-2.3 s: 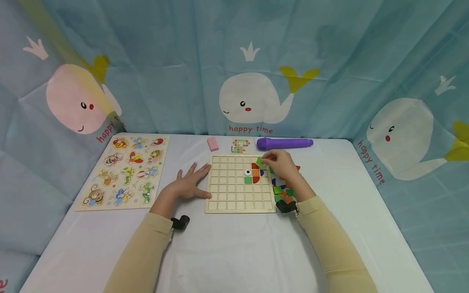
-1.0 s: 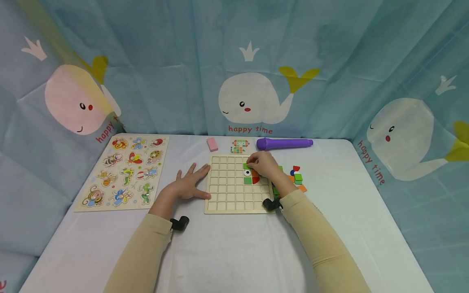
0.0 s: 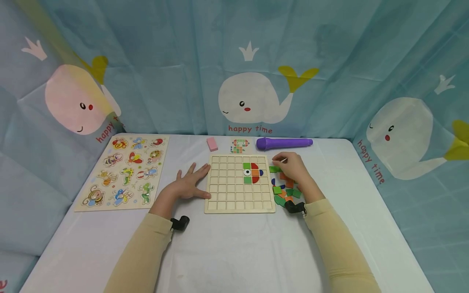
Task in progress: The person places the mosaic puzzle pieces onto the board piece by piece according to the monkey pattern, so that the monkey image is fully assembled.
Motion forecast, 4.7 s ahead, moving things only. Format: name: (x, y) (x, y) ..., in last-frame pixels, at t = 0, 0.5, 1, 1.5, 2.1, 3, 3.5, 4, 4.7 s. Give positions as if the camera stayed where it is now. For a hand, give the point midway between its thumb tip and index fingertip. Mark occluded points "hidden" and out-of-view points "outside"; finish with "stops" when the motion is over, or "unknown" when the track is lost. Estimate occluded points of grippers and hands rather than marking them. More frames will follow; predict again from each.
light green square tile: hidden (280, 167) (280, 168) (277, 164) (263, 161) (244, 163) (239, 164) stops
right hand: (269, 162) (274, 166) (274, 168) (272, 166) (260, 159) (241, 161) (235, 163) (233, 164) (245, 163)

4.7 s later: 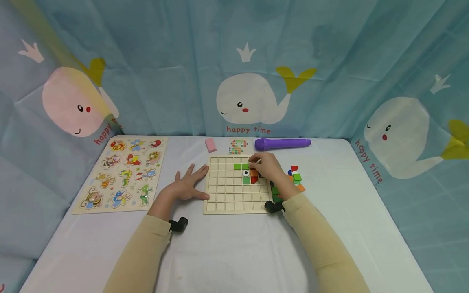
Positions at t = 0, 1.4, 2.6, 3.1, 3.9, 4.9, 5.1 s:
light green square tile: hidden (272, 169) (260, 163) (250, 162) (231, 164) stops
right hand: (244, 163) (269, 170) (258, 163) (247, 162) (228, 162) stops

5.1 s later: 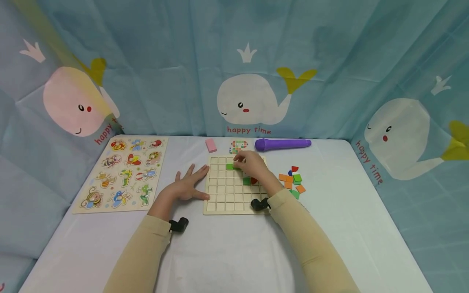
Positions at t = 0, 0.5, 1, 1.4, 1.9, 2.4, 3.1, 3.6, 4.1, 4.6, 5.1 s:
red quarter-circle tile: (295, 168) (295, 168) (295, 168) (294, 169) (294, 169) (294, 169) (295, 167) (292, 162) (280, 163) (266, 162) (254, 162)
right hand: (229, 164) (241, 163) (253, 163) (264, 163) (282, 163) (290, 166) (289, 169) (287, 163) (275, 162) (261, 163) (250, 161)

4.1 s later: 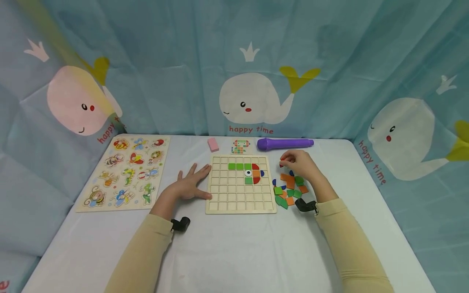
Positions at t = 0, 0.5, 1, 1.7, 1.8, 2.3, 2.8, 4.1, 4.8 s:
red quarter-circle tile: (282, 163) (268, 161) (256, 162) (235, 162) (231, 163) (226, 163) stops
right hand: (277, 162) (264, 163) (252, 161) (231, 162) (228, 163) (223, 162) (219, 164) (233, 164) (255, 166)

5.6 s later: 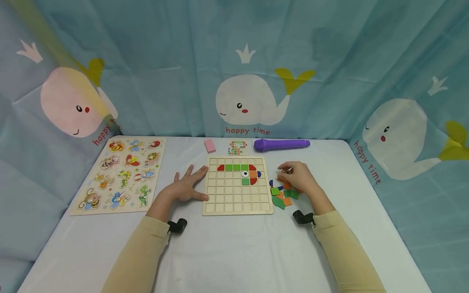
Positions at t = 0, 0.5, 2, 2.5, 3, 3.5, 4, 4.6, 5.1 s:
orange square tile: (281, 177) (280, 177) (246, 165) (234, 168) (223, 172) (221, 174) stops
right hand: (273, 173) (275, 179) (242, 165) (230, 168) (220, 171) (216, 173) (217, 173) (237, 172) (249, 174)

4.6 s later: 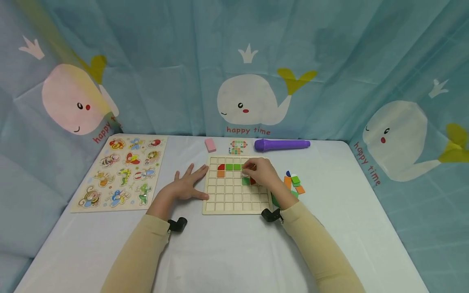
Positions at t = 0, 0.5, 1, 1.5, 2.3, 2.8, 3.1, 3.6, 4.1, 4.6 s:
blue semicircle tile: (271, 183) (271, 183) (271, 183) (271, 182) (272, 183) (274, 184) (275, 181) (275, 179) (259, 170) (242, 170)
right hand: (237, 171) (250, 174) (263, 177) (265, 181) (268, 184) (271, 184) (271, 182) (272, 180) (254, 170) (237, 169)

